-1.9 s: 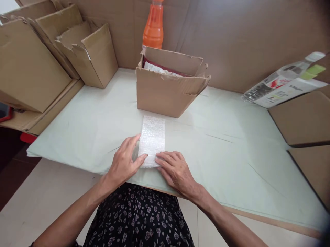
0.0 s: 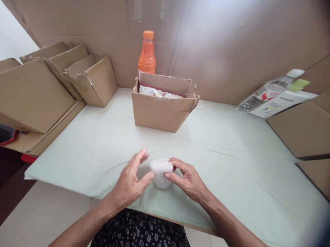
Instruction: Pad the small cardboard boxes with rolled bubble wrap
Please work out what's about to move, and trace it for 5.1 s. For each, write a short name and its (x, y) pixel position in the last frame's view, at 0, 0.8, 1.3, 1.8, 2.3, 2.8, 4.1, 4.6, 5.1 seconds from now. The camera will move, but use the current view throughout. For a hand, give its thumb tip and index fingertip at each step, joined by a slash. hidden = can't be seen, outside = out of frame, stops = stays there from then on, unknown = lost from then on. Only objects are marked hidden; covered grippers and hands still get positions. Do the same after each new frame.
cardboard box with snack packets: (163, 104) (170, 138) (166, 143) (167, 140) (194, 139) (196, 152) (318, 130) hidden hidden
bubble wrap sheet: (161, 172) (154, 153) (150, 142) (156, 143) (181, 133) (184, 148) hidden hidden hidden
left hand: (150, 171)/(147, 149) (148, 159)/(160, 162) (132, 165)/(144, 166) (119, 161)/(115, 142) (159, 149)/(154, 131) (161, 159)/(158, 149) (158, 160)/(156, 154) (140, 158)/(146, 151) (80, 94)/(78, 83)

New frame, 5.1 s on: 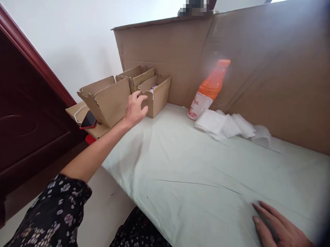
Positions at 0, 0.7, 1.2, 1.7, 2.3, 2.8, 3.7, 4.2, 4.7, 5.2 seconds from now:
cardboard box with purple-edged white packs: (156, 96) (155, 114) (147, 152) (230, 134) (224, 133) (177, 125) (180, 126) (183, 126) (185, 126) (196, 122)
bubble wrap sheet: (210, 122) (210, 122) (210, 122) (210, 122) (210, 122) (210, 122) (229, 128) (255, 136) (268, 180) (268, 180)
left hand: (145, 107)/(146, 99) (145, 118)/(146, 119) (130, 160)/(126, 145) (185, 139)/(181, 124) (176, 142)/(174, 127) (171, 138)/(164, 131) (170, 137)/(166, 132) (170, 137)/(166, 132) (166, 138)/(162, 133) (174, 143)/(170, 130)
right hand: (256, 216)/(247, 204) (259, 219)/(253, 209) (180, 194)/(189, 163) (226, 160)/(234, 155) (226, 162)/(234, 154) (205, 154)/(209, 141) (217, 128)/(217, 129) (281, 147)/(282, 148) (238, 164)/(237, 152) (217, 143)/(217, 135)

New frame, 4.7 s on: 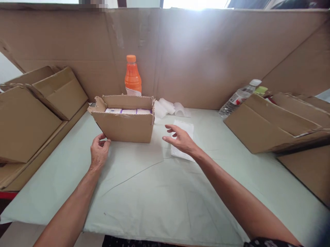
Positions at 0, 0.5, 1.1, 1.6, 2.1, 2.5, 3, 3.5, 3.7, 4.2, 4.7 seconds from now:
cardboard box with purple-edged white packs: (125, 121) (130, 114) (130, 114) (130, 114) (130, 114) (130, 114) (130, 114) (130, 114) (130, 114) (134, 114) (143, 158)
bubble wrap sheet: (183, 139) (183, 139) (181, 138) (164, 173) (159, 178) (159, 174) (158, 182) (153, 192) (155, 192) (166, 173) (215, 156)
left hand: (110, 139)/(106, 135) (117, 141)/(113, 130) (113, 141)/(112, 135) (146, 201)/(152, 173) (146, 191)/(149, 178) (149, 189)/(150, 171) (149, 185)/(153, 173) (150, 195)/(144, 168) (152, 195)/(150, 169) (127, 113)/(131, 109) (126, 174)/(137, 178)
right hand: (163, 136)/(162, 127) (151, 126)/(151, 119) (179, 159)/(175, 150) (161, 185)/(155, 186) (174, 207)/(168, 191) (162, 195)/(156, 189) (162, 202)/(156, 190) (160, 200)/(156, 181) (160, 196)/(153, 183) (171, 179)/(168, 175) (209, 165)/(210, 156)

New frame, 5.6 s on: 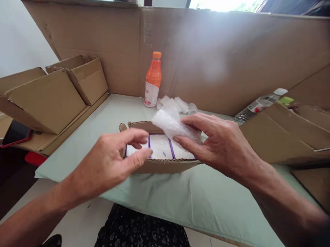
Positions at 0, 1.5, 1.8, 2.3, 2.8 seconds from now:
bubble wrap sheet: (174, 123) (160, 138) (160, 142) (161, 145) (162, 146)
left hand: (154, 150)/(155, 140) (138, 131)/(143, 124) (135, 135)/(137, 135) (142, 130)/(144, 132) (141, 139)/(146, 139)
right hand: (175, 133)/(175, 128) (192, 137)/(203, 143) (186, 136)/(188, 141) (187, 130)/(185, 137) (188, 137)/(183, 140)

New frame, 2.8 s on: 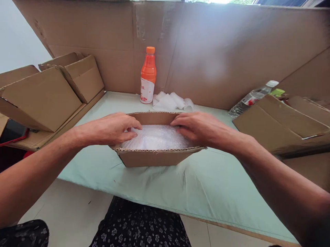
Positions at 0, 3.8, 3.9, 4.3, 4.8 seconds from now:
cardboard box with white carton: (39, 98) (120, 151) (118, 150) (110, 146) (140, 114)
left hand: (135, 131)/(140, 132) (57, 176)/(60, 162) unknown
right hand: (181, 128)/(176, 131) (161, 181)/(159, 165) (159, 180)/(158, 161) (147, 179)/(146, 153) (165, 138)/(164, 122)

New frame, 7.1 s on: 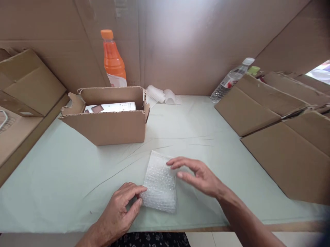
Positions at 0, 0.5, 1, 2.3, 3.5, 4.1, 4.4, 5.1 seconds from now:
bubble wrap sheet: (160, 182) (162, 177) (162, 177) (169, 148) (164, 106) (170, 125) (161, 147) (159, 146)
long bubble wrap strip: (156, 94) (155, 100) (177, 122) (194, 114) (203, 116) (183, 125) (183, 131) (172, 192)
left hand: (140, 197)/(148, 192) (142, 184)/(151, 175) (142, 184)/(150, 177) (135, 178)/(138, 170) (137, 177)/(142, 174) (137, 181)/(141, 178) (137, 191)/(141, 177) (147, 231)/(158, 233)
right hand: (176, 172)/(171, 170) (155, 104)/(156, 101) (190, 123)/(191, 128) (172, 147)/(171, 148) (176, 110)/(181, 105) (186, 126)/(184, 112) (188, 142)/(182, 129) (165, 133)/(164, 133)

